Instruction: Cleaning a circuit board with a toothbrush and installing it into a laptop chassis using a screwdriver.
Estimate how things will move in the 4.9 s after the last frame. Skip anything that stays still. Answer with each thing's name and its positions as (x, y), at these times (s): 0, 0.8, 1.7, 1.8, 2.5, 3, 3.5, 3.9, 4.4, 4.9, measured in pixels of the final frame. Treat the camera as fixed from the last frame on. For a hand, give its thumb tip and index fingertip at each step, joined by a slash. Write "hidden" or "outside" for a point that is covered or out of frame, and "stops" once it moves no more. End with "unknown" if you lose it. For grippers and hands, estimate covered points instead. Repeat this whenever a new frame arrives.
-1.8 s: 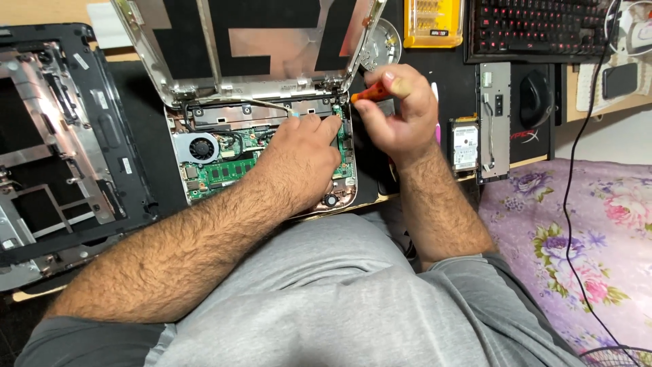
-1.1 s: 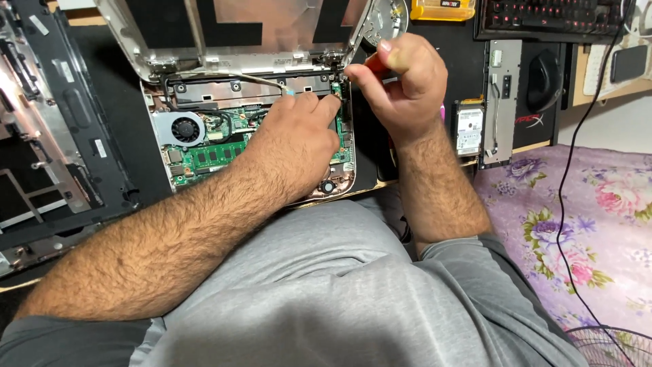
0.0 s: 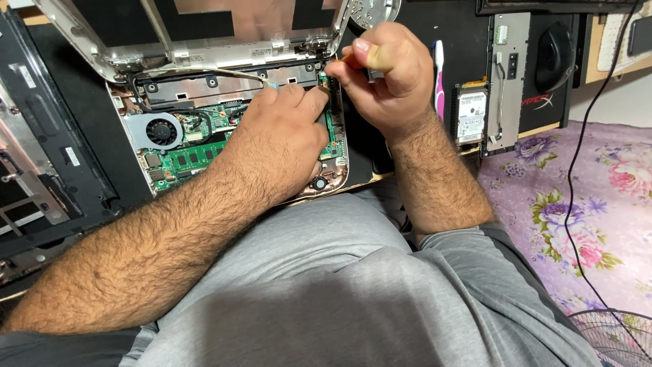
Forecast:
orange and red screwdriver: (352, 59) (369, 60) (479, 15) (479, 14) (452, 99) (430, 123) (424, 138) (418, 146) (417, 147) (409, 150)
left hand: (316, 161)/(313, 143) (316, 163)/(313, 141) (314, 170)/(313, 144) (314, 169)/(313, 143) (355, 146)/(358, 112) (353, 128)/(357, 131) (349, 136)/(354, 137) (349, 142)/(346, 139) stops
right hand: (329, 67)/(361, 55) (354, 65)/(377, 53) (482, 13)/outside (480, 12)/outside (468, 107)/(513, 87) (436, 130)/(485, 111) (420, 147)/(469, 134) (410, 154)/(453, 140) (411, 154)/(452, 142) (399, 158)/(435, 148)

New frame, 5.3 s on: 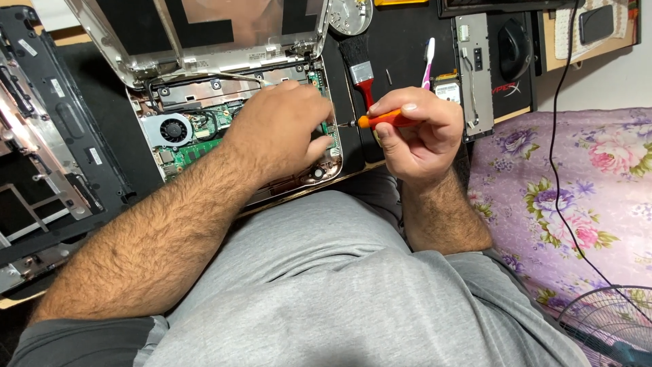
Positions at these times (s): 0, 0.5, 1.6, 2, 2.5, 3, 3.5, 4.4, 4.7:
orange and red screwdriver: (386, 118) (352, 140) (355, 134) (355, 133) (353, 134) (354, 133) (354, 131) (354, 131) (359, 129)
left hand: (327, 139)/(324, 121) (305, 152)/(303, 140) (315, 144)/(304, 147) (316, 141)/(308, 147) (319, 143)/(310, 146) (314, 141)/(308, 142) (315, 148)/(306, 150) (316, 148)/(315, 146) (315, 150)/(317, 152)
right hand: (376, 126)/(404, 113) (338, 146)/(353, 135) (343, 137)/(357, 126) (343, 136)/(358, 125) (342, 137)/(356, 126) (341, 137)/(357, 125) (341, 133)/(356, 122) stops

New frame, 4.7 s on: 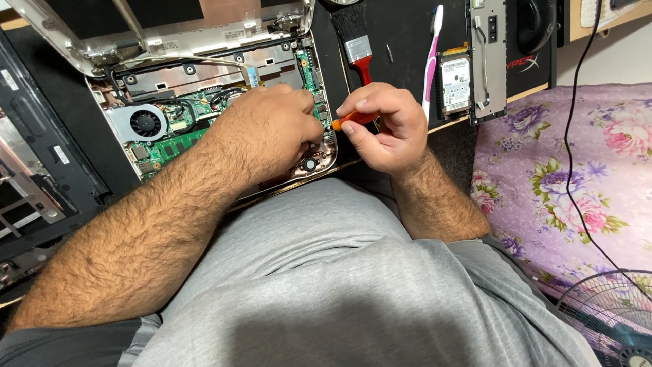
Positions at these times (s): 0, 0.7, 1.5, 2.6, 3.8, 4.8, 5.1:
orange and red screwdriver: (354, 119) (360, 119) (347, 123) (336, 128) (351, 125) (360, 133) (358, 133)
left hand: (307, 140)/(310, 141) (306, 135)/(301, 149) (305, 140)/(280, 139) (287, 138)/(282, 130) (308, 139)/(304, 131) (318, 142)/(308, 137) (317, 141)/(306, 136)
right hand: (339, 122)/(355, 110) (347, 120)/(368, 107) (332, 124)/(350, 110) (322, 133)/(338, 118) (343, 130)/(365, 117) (355, 144)/(380, 134) (353, 142)/(376, 134)

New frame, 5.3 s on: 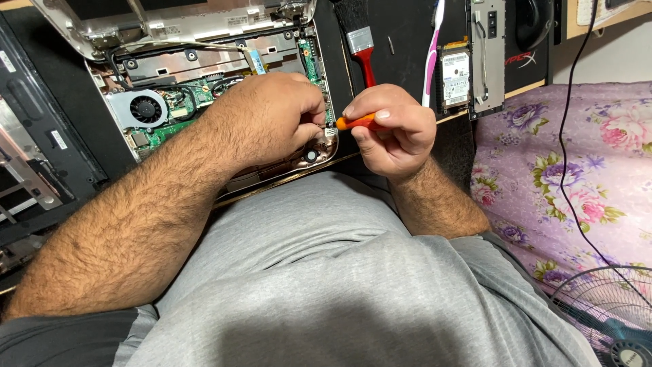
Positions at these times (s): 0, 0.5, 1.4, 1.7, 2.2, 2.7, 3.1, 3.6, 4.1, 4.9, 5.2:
orange and red screwdriver: (362, 121) (363, 121) (357, 120) (355, 122) (358, 120) (358, 117) (357, 117) (355, 119) (346, 124) (344, 117) (336, 118)
left hand: (319, 130)/(309, 127) (319, 132)/(308, 127) (317, 135)/(307, 131) (315, 136)/(307, 131) (318, 132)/(314, 127) (315, 134)/(315, 125) (317, 129)/(313, 126) (320, 134)/(308, 131) (315, 135)/(309, 130) (296, 110)/(298, 110) (284, 119)/(300, 114)
right hand: (355, 130)/(379, 120) (357, 131)/(379, 120) (349, 131)/(371, 121) (346, 132)/(366, 120) (352, 129)/(373, 119) (351, 127)/(372, 117) (350, 127)/(371, 117) (349, 129)/(368, 117) (339, 132)/(355, 120) (342, 123)/(356, 109) (334, 124)/(348, 112)

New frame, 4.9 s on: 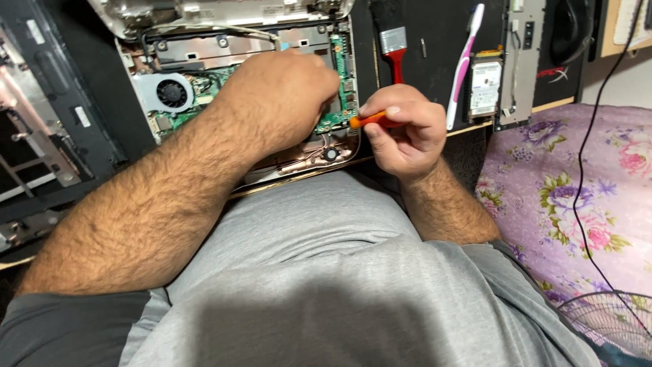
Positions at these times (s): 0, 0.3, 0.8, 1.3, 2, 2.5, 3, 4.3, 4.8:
orange and red screwdriver: (374, 119) (365, 120) (364, 121) (360, 122) (352, 126) (349, 131) (347, 134) (357, 132) (363, 130)
left hand: (321, 105)/(323, 106) (307, 113)/(323, 110) (302, 111)/(315, 111) (302, 112)/(314, 111) (302, 117)/(316, 112) (312, 129)/(320, 115) (297, 117)/(311, 115) (332, 146)/(312, 149) (305, 161)/(294, 155)
right hand: (370, 125)/(389, 112) (362, 125)/(379, 115) (358, 127)/(375, 117) (355, 127)/(370, 117) (352, 131)/(359, 121) (349, 134)/(357, 127) (355, 141)/(356, 134) (356, 143)/(359, 129) (365, 133)/(373, 126)

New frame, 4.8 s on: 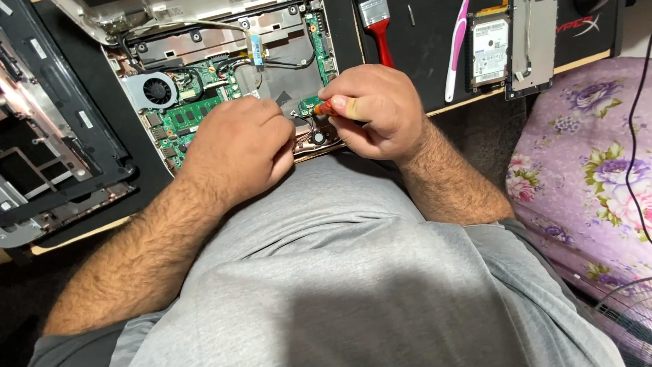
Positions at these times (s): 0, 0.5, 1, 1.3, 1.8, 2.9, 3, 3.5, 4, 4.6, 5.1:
orange and red screwdriver: (327, 107) (327, 108) (313, 113) (317, 110) (328, 107) (321, 112) (321, 111) (320, 115) (321, 105) (324, 121) (427, 68)
left hand: (289, 145)/(278, 140) (291, 120)/(281, 118) (302, 118)/(289, 106) (304, 115)/(286, 106) (303, 123)/(285, 121) (303, 124)/(287, 121) (303, 124)/(286, 121) (299, 119)/(286, 117) (300, 122)/(287, 119) (300, 118)/(287, 117) (304, 131)/(297, 124)
right hand: (335, 111)/(331, 102) (321, 119)/(335, 106) (319, 123)/(321, 117) (320, 109)/(318, 104) (314, 123)/(335, 105) (318, 120)/(319, 109) (315, 115)/(318, 108) (306, 123)/(324, 107) (306, 111)/(324, 94) (312, 128)/(318, 121) (419, 79)/(434, 93)

